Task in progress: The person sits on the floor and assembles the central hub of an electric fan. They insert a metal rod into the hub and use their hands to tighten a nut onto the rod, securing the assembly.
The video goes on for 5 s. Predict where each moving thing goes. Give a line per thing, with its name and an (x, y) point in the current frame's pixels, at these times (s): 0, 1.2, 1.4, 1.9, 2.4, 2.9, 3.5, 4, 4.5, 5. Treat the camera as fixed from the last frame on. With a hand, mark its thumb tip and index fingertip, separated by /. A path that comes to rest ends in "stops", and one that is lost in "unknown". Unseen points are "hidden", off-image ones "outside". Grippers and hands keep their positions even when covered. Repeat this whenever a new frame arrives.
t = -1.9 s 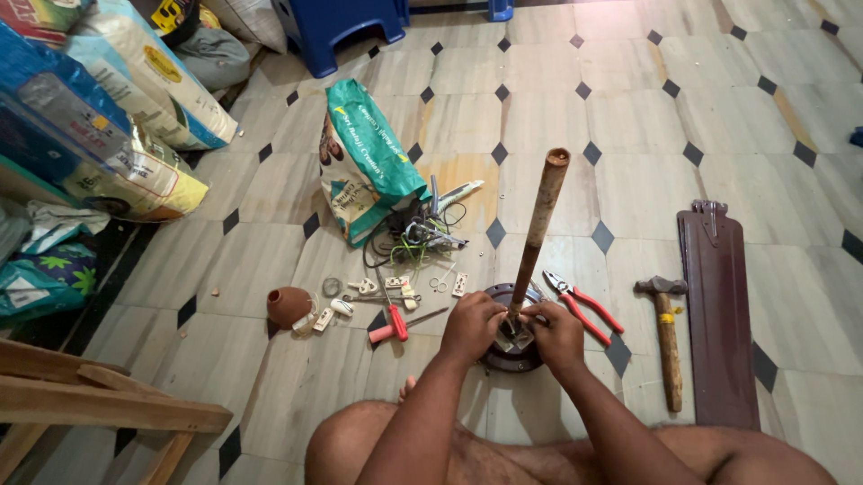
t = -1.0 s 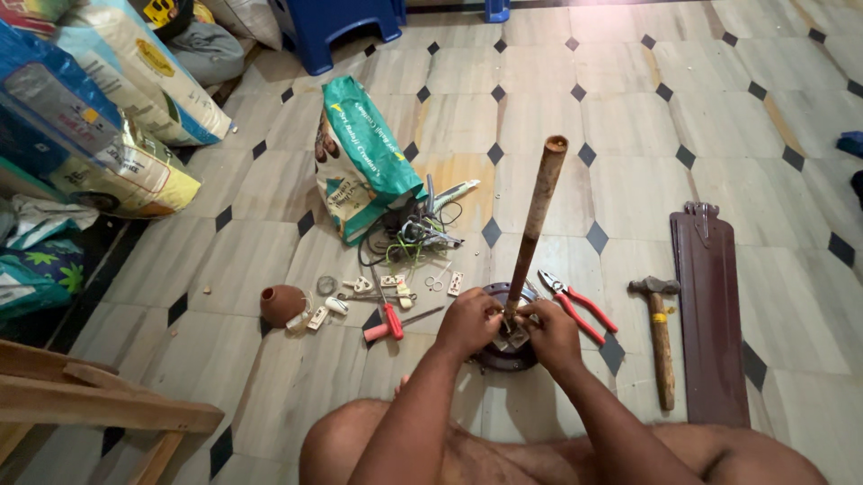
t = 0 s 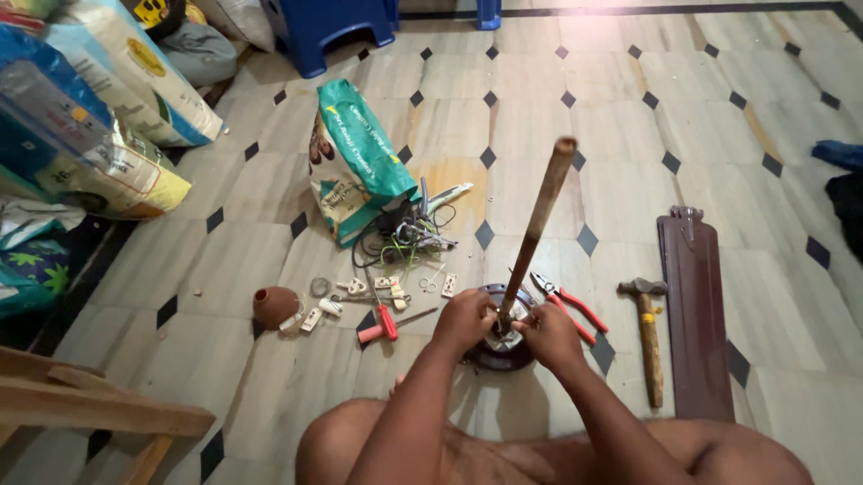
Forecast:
rusty metal fan rod: (537, 226) (540, 219) (537, 218) (533, 208) (538, 215) (544, 216) (549, 215) (543, 214) (519, 215) (539, 221)
right hand: (517, 326)/(530, 327) (516, 332)/(519, 328) (518, 330)/(523, 325) (517, 334)/(519, 331) (518, 333)/(521, 333) (511, 336)/(521, 335) (507, 331)/(510, 329) (518, 351)/(517, 341) (533, 307)/(535, 297) (501, 299)/(509, 294)

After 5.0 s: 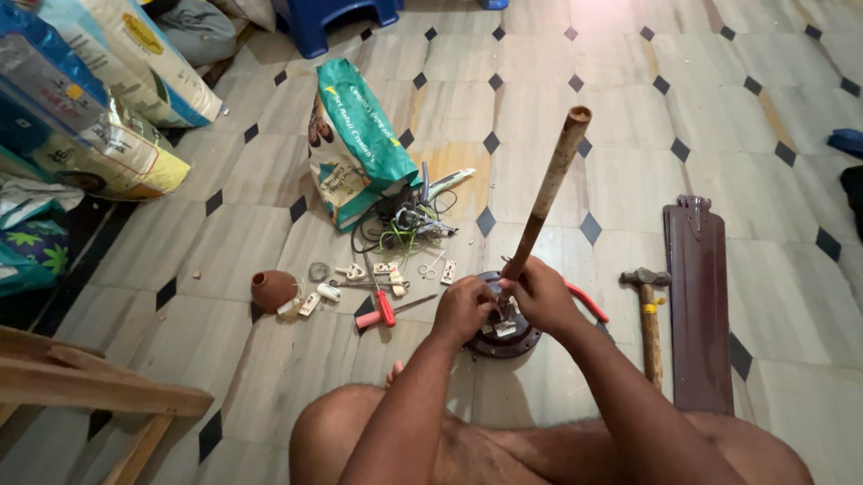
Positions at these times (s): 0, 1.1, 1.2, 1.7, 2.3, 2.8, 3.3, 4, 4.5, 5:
rusty metal fan rod: (542, 206) (538, 213) (534, 214) (534, 209) (520, 208) (559, 225) (554, 215) (561, 220) (544, 215) (538, 213)
left hand: (493, 304)/(490, 298) (493, 303)/(493, 296) (491, 302)/(491, 296) (492, 303)/(490, 296) (489, 305)/(487, 303) (488, 308)/(487, 308) (493, 306)/(485, 302) (489, 314)/(491, 306) (494, 314)/(490, 304) (492, 336)/(490, 303)
right hand: (502, 282)/(510, 278) (525, 309)/(539, 302) (521, 312)/(540, 317) (509, 311)/(538, 312) (490, 294)/(509, 298) (490, 300)/(509, 301) (485, 294)/(504, 303) (491, 294)/(505, 302) (489, 295)/(504, 301) (499, 309)/(531, 307)

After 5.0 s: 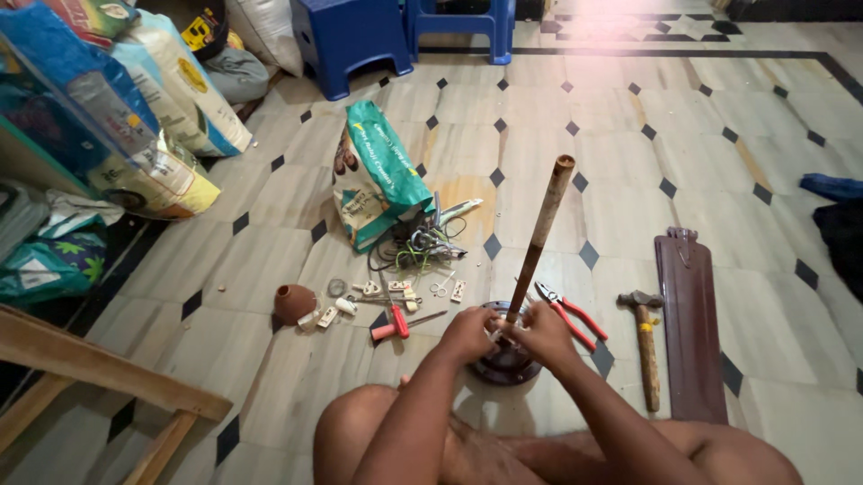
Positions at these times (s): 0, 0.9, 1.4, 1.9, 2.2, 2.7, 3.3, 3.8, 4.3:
left hand: (496, 351)/(494, 320) (494, 336)/(492, 333) stops
right hand: (502, 326)/(531, 326) (515, 345)/(511, 336) (508, 350)/(515, 348) (502, 354)/(508, 350) (515, 351)/(515, 347) (514, 355)/(513, 345) (514, 342)/(519, 340) (508, 341)/(509, 338) (516, 345)/(513, 330)

